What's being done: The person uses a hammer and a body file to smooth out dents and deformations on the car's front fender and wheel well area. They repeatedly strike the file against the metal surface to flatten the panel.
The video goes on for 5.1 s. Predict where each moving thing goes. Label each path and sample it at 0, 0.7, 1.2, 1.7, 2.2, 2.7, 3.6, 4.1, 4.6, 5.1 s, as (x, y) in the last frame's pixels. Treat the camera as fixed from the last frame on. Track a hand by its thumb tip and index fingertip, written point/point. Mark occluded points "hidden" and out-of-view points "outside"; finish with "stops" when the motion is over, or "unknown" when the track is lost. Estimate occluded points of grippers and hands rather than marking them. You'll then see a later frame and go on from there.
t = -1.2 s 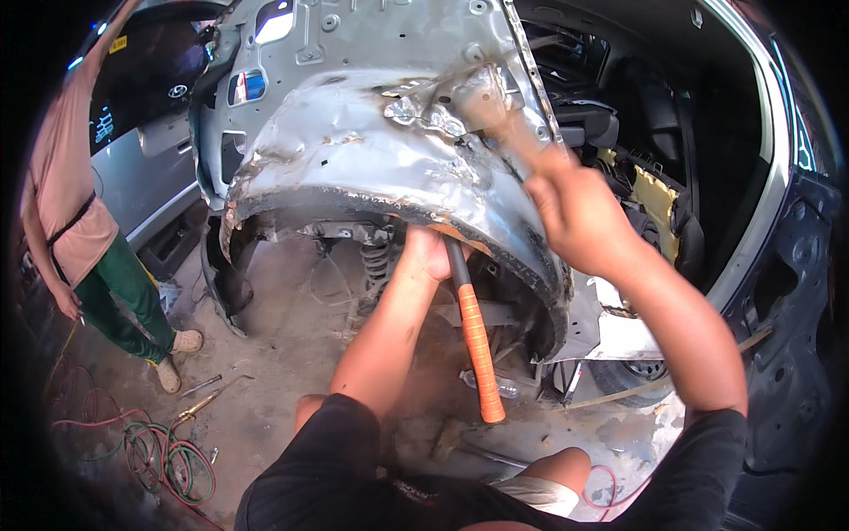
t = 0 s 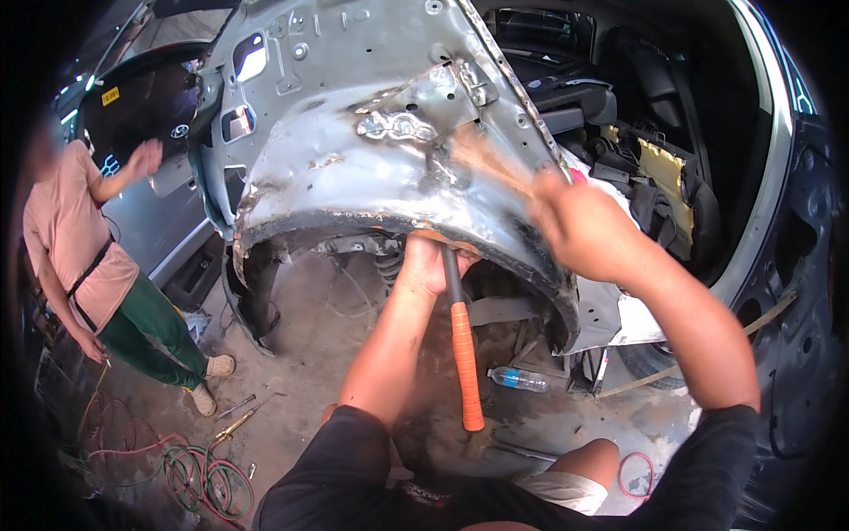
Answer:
orange-handled sledge hammer: (459, 311) (450, 318) (449, 321) (448, 322) (456, 305) (411, 382) (318, 447) (273, 475) (282, 464) (314, 423)
wooden-handled body hammer: (501, 167) (515, 129) (581, 195) (469, 156) (502, 174) (680, 223) (615, 505) hidden outside (402, 431)
left hand: (431, 198)/(463, 202) (423, 211)/(449, 218) (426, 211)/(447, 223) (425, 212)/(452, 221) (435, 208)/(453, 217) (391, 323)/(390, 328) (421, 385)/(415, 397) (252, 484)/(249, 487) (245, 467)/(267, 460) (291, 407)/(284, 412)
right hand: (533, 207)/(551, 198) (559, 180)/(571, 175) (631, 256)/(654, 187) (561, 216)/(521, 159) (556, 226)/(521, 173) (592, 164)/(585, 150) outside unknown

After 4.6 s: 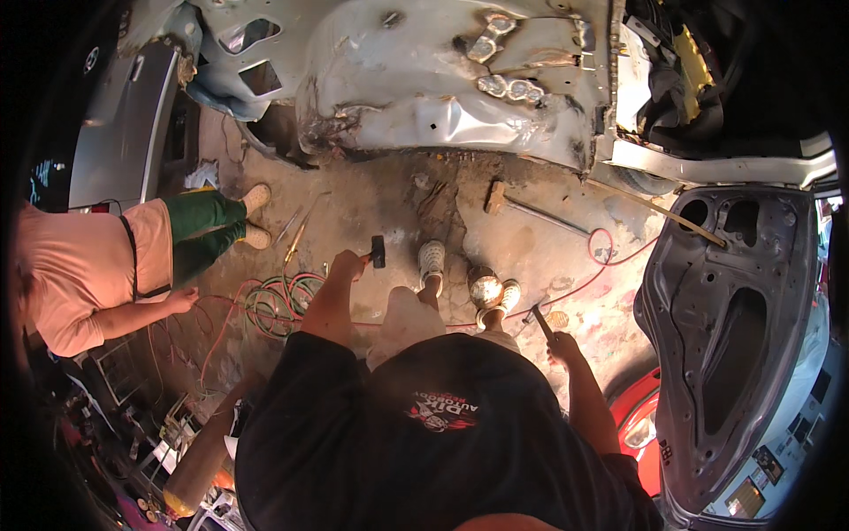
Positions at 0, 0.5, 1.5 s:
orange-handled sledge hammer: (370, 256) (391, 218) (405, 237)
wooden-handled body hammer: (548, 333) (473, 225) (473, 225)
left hand: (356, 276)/(366, 261) (384, 219)/(375, 223) (352, 307)/(352, 304)
right hand: (549, 340)/(546, 344) (582, 380)/(584, 376) (693, 490)/(686, 483)

